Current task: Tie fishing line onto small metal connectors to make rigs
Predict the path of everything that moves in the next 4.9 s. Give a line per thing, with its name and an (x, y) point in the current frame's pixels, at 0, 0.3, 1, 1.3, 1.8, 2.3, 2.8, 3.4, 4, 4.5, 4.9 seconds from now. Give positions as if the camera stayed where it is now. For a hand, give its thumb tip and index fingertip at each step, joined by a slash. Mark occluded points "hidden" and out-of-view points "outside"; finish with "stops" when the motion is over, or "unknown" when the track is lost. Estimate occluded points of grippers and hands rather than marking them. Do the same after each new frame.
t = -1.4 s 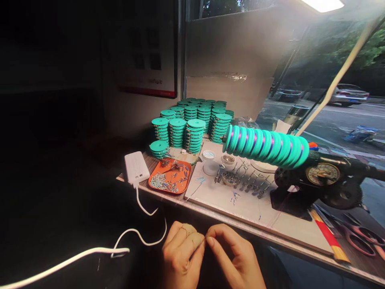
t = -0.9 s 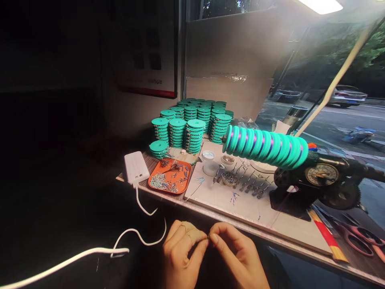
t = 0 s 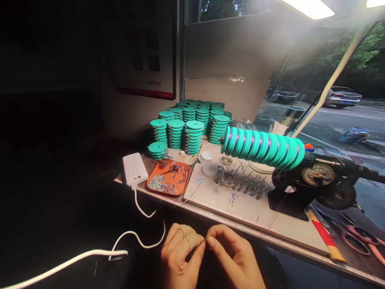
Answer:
left hand: (201, 239)/(207, 246) (201, 239)/(207, 246) (196, 218)/(197, 223) (204, 223)/(205, 226) (205, 232)/(206, 240) (202, 234)/(204, 239) (201, 235)/(204, 239) (196, 232)/(203, 237) (195, 234)/(202, 241) (194, 233)/(202, 240) (194, 232)/(201, 229)
right hand: (209, 239)/(208, 245) (208, 239)/(207, 247) (217, 194)/(214, 200) (218, 221)/(212, 212) (213, 234)/(209, 222) (214, 237)/(211, 241) (212, 236)/(208, 241) (211, 233)/(207, 240) (209, 234)/(205, 242) (208, 232)/(204, 241) (211, 235)/(207, 241)

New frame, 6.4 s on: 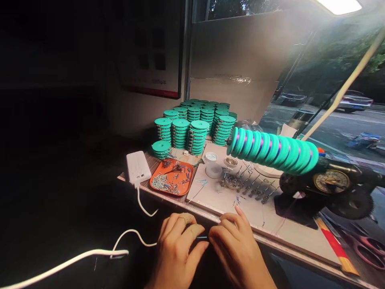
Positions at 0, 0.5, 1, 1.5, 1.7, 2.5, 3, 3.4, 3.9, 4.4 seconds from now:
thin blue rig sleeve: (203, 238) (204, 237) (204, 236) (205, 236) (202, 236) (204, 222) (205, 233) (204, 231) (205, 229) (206, 228)
left hand: (199, 238)/(206, 234) (198, 237)/(205, 245) (197, 236)/(203, 245) (197, 232)/(197, 242) (197, 233)/(197, 245) (182, 184)/(185, 187) (198, 225)/(189, 216) (198, 227)/(189, 217) (198, 230)/(202, 220) (199, 229)/(203, 219)
right hand: (214, 233)/(211, 242) (214, 238)/(208, 245) (211, 232)/(208, 245) (211, 237)/(208, 234) (212, 236)/(208, 237) (215, 227)/(213, 232) (216, 239)/(213, 242) (215, 239)/(211, 240) (212, 233)/(210, 239) (209, 229)/(209, 237)

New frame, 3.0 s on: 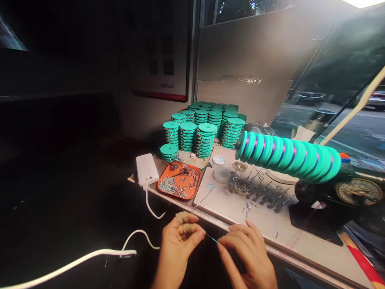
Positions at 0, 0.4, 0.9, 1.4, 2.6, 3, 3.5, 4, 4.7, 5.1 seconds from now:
thin blue rig sleeve: (212, 238) (212, 237) (213, 235) (213, 234) (228, 229) (230, 232) (227, 232) (225, 232) (219, 216) hidden
left hand: (205, 230)/(196, 220) (205, 232)/(197, 221) (205, 235)/(209, 225) (206, 234)/(211, 224) (226, 228)/(220, 213) (229, 232)/(223, 213) (227, 232)/(221, 213) (225, 229)/(216, 212) (204, 223)/(208, 212) (203, 231)/(209, 207)
right hand: (225, 247)/(221, 248) (223, 246)/(219, 247) (220, 239)/(218, 246) (217, 235)/(217, 243) (230, 233)/(226, 241) (232, 233)/(229, 242) (230, 232)/(227, 242) (228, 235)/(226, 241) (223, 213)/(223, 221) (221, 211)/(221, 219)

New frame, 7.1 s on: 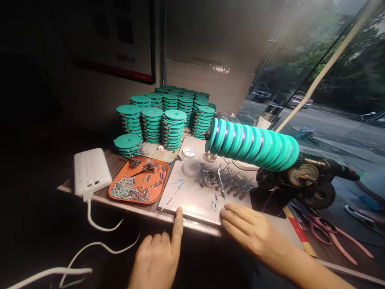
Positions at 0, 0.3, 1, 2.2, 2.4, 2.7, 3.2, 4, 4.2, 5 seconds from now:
thin blue rig sleeve: hidden hidden (190, 238) (190, 242) hidden hidden hidden (183, 257) (183, 257) (183, 262)
left hand: (161, 241)/(178, 211) (169, 241)/(174, 214) (183, 234)/(185, 232) (190, 243)/(182, 225) (190, 242)/(183, 221) (192, 243)/(195, 244) (190, 250)/(193, 255) (190, 259)/(192, 279) (188, 259)/(191, 278) (187, 263)/(187, 275)
right hand: (234, 227)/(223, 226) (225, 224)/(221, 231) (196, 241)/(189, 244) (188, 244)/(191, 253) (192, 242)/(194, 255) (193, 239)/(195, 250) (195, 244)/(190, 246) (183, 257)/(185, 259) (185, 259)/(186, 262) (185, 258)/(186, 259)

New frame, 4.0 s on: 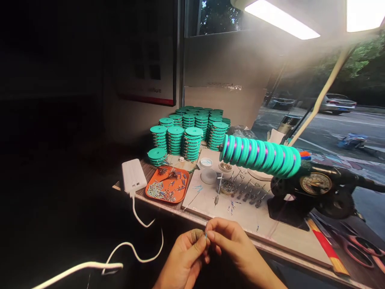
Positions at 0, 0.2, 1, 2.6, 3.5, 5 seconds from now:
thin blue rig sleeve: (206, 234) (205, 235) (206, 242) (267, 263) (252, 247) hidden
thin pink fishing line: hidden hidden hidden (273, 253) (261, 237) hidden
left hand: (211, 235)/(213, 250) (210, 236)/(213, 251) (208, 242)/(209, 254) (272, 273)/(262, 275) (257, 251)/(257, 258) (250, 239)/(242, 248)
right hand: (206, 232)/(208, 239) (207, 234)/(208, 241) (208, 236)/(208, 241) outside (256, 252)/(252, 244) (238, 231)/(243, 243)

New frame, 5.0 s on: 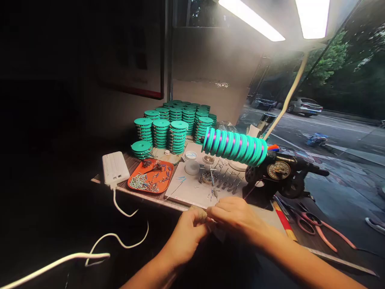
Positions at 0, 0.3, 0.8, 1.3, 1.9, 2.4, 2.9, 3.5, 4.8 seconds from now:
thin pink fishing line: hidden hidden hidden (235, 214) hidden hidden hidden (243, 218) hidden
left hand: (220, 220)/(213, 228) (210, 218)/(219, 223) (217, 223)/(218, 230) (233, 228)/(225, 232) (226, 223)/(225, 235) (220, 216)/(222, 226) (221, 223)/(230, 229) (245, 232)/(236, 233) (220, 221)/(228, 225)
right hand: (210, 214)/(215, 225) (212, 202)/(214, 213) (224, 212)/(220, 217) (227, 227)/(228, 238) (227, 224)/(226, 235) (222, 205)/(223, 216) (218, 201)/(216, 206) (238, 228)/(238, 239) (211, 197)/(211, 203)

